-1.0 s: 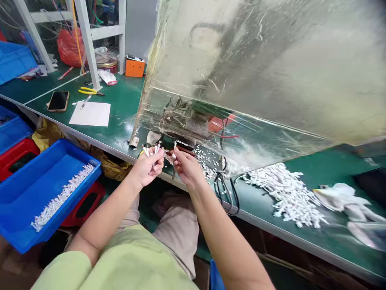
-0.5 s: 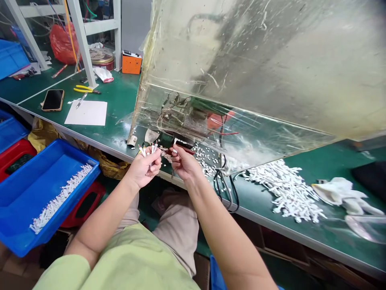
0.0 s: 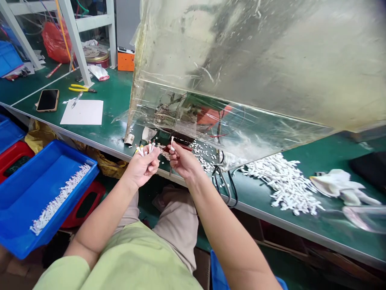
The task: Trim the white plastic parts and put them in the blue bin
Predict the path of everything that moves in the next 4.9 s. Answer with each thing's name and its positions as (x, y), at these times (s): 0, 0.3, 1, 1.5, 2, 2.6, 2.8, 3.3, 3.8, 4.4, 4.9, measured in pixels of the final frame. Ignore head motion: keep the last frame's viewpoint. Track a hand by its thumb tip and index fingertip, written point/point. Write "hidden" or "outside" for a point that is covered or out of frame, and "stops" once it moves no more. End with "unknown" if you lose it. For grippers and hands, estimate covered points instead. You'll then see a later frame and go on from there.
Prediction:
bunch of white plastic parts: (145, 150) (134, 144) (162, 146) (165, 149) (153, 149) (149, 149) (150, 149) (164, 162) (184, 168) (155, 153) (174, 148)
white plastic part: (172, 144) (174, 142) (172, 144) (181, 145) (168, 142) (163, 140) (164, 141) (180, 155) (204, 166) hidden hidden
white plastic part: hidden hidden hidden (233, 177) (188, 149) (186, 147) (187, 148) (190, 147) stops
left hand: (163, 150)/(154, 154) (153, 143)/(149, 145) (174, 144)/(170, 151) (183, 151)/(176, 155) (172, 150)/(167, 155) (166, 149)/(163, 155) (166, 150)/(163, 155) (180, 164)/(173, 168) (198, 174)/(190, 180) (176, 157)/(165, 160) (192, 154)/(185, 157)
right hand: (170, 140)/(169, 147) (206, 163)/(207, 167) (259, 161)/(261, 161) (234, 171)/(232, 176) (185, 146)/(187, 152) (184, 143)/(187, 150) (186, 144)/(188, 150) (197, 152)/(194, 154) (212, 160)/(211, 163) (254, 169)/(250, 176) (232, 185)/(228, 184)

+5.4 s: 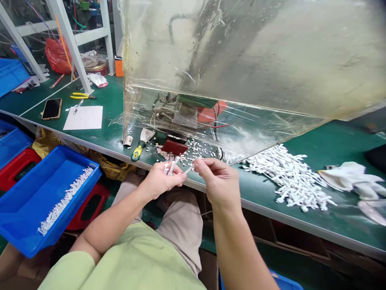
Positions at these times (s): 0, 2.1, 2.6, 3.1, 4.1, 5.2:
bunch of white plastic parts: (170, 168) (54, 208) hidden hidden hidden hidden
scraper with green and yellow handle: (141, 145) (141, 145) (141, 145) (139, 153) (161, 138) (136, 141)
left hand: (191, 175)/(180, 177) (67, 194)/(70, 194) (67, 204)/(66, 207) (137, 165)/(137, 158) (160, 143)/(158, 139) (130, 148)/(127, 141)

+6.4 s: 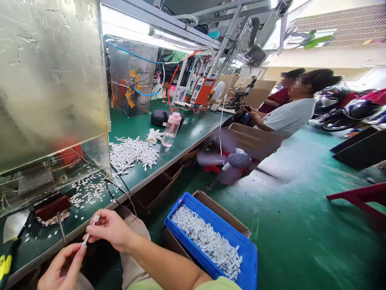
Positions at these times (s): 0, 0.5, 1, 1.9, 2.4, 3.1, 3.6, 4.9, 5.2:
white plastic part: (90, 231) (82, 264) (70, 233) (61, 225) (55, 228) (56, 229) (28, 254) outside outside
white plastic part: hidden hidden hidden hidden hidden hidden (81, 240) (47, 232) (47, 232)
left hand: (85, 253)/(80, 247) (70, 270)/(77, 268) outside/(50, 285) outside outside (52, 231)/(60, 237) (34, 259)/(39, 266) outside (23, 263)/(18, 259)
right hand: (88, 233)/(92, 227) (86, 267)/(86, 270) (62, 240)/(72, 234) (53, 223)/(60, 223) (64, 223)/(70, 222) (123, 186)/(128, 185) (80, 228)/(90, 228) (107, 195)/(111, 195) (124, 179)/(136, 177)

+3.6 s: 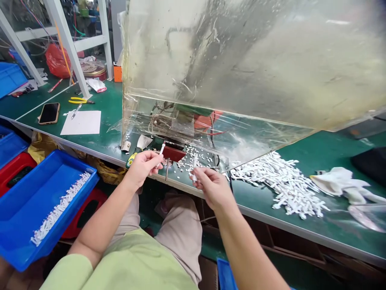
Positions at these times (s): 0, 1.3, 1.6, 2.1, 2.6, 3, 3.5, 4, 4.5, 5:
white plastic part: (162, 151) (133, 152) (142, 149) (165, 150) (147, 153) (142, 154) (143, 153) hidden hidden hidden
white plastic part: (194, 176) (175, 148) (175, 148) (173, 150) (153, 154) (147, 155) (149, 155) (142, 150) hidden hidden
white plastic part: hidden hidden hidden (257, 172) (180, 157) (173, 153) (175, 152) (176, 149) (174, 151) (169, 151)
white plastic part: hidden hidden hidden hidden hidden hidden hidden hidden (260, 178) (189, 160)
left hand: (166, 157)/(161, 163) (140, 155)/(135, 150) (156, 153)/(152, 148) (177, 151)/(172, 157) (158, 156)/(156, 151) (153, 157)/(150, 151) (153, 157)/(151, 150) (151, 156)/(146, 150) (181, 151)/(174, 159) (171, 158)/(167, 163)
right hand: (195, 168)/(194, 175) (217, 166)/(219, 169) (236, 168)/(252, 179) (256, 170)/(261, 170) (179, 155)/(177, 161) (170, 150)/(173, 155) (171, 146)/(172, 154) (252, 178)/(256, 178) (257, 172)/(261, 174) (189, 163)/(191, 169)

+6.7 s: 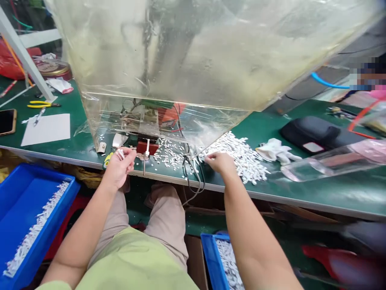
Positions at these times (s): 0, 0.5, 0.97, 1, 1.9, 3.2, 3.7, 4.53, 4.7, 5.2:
white plastic part: (148, 148) (146, 148) (145, 162) (143, 163) (115, 154) hidden hidden hidden hidden hidden
white plastic part: hidden (237, 157) (163, 179) (162, 180) (140, 149) (139, 148) (132, 150) (118, 155) stops
white plastic part: hidden hidden hidden hidden hidden hidden (187, 166) (139, 150) stops
left hand: (139, 153)/(132, 155) (154, 151)/(149, 157) (163, 163)/(159, 164) (162, 163)/(158, 165) (123, 156)/(122, 157) (139, 149)/(139, 154) (138, 155)/(138, 156) (123, 158)/(124, 158) stops
right hand: (207, 158)/(207, 161) (244, 159)/(254, 159) (159, 172)/(159, 173) (156, 172)/(157, 174) (139, 146)/(138, 151) (200, 165)/(203, 167) (189, 167)/(191, 165) (139, 148)/(143, 150) stops

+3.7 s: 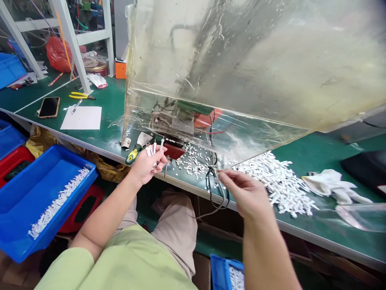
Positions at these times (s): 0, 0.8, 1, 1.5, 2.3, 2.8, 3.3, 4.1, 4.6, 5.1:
white plastic part: (162, 146) (146, 148) (146, 147) (147, 147) hidden hidden hidden hidden hidden hidden
white plastic part: (220, 172) (166, 147) (167, 146) (169, 146) (170, 145) (168, 145) (157, 147) (156, 148) (156, 148) hidden
white plastic part: hidden hidden hidden hidden hidden hidden (262, 167) (181, 152) (182, 152) (184, 149)
left hand: (169, 151)/(166, 152) (151, 152)/(150, 152) (151, 152)/(151, 152) (152, 151)/(149, 154) (157, 144)/(154, 147) (172, 145)/(168, 151) (163, 150)/(159, 150) (163, 153)/(156, 155) (163, 153)/(156, 156) (165, 149)/(160, 152)
right hand: (219, 174)/(221, 173) (165, 146)/(169, 149) (167, 145)/(170, 148) (167, 144)/(169, 148) (226, 163)/(231, 168) (255, 166)/(257, 169) (260, 168)/(251, 165) (180, 156)/(179, 156) (180, 154)/(180, 155) (228, 166)/(230, 167)

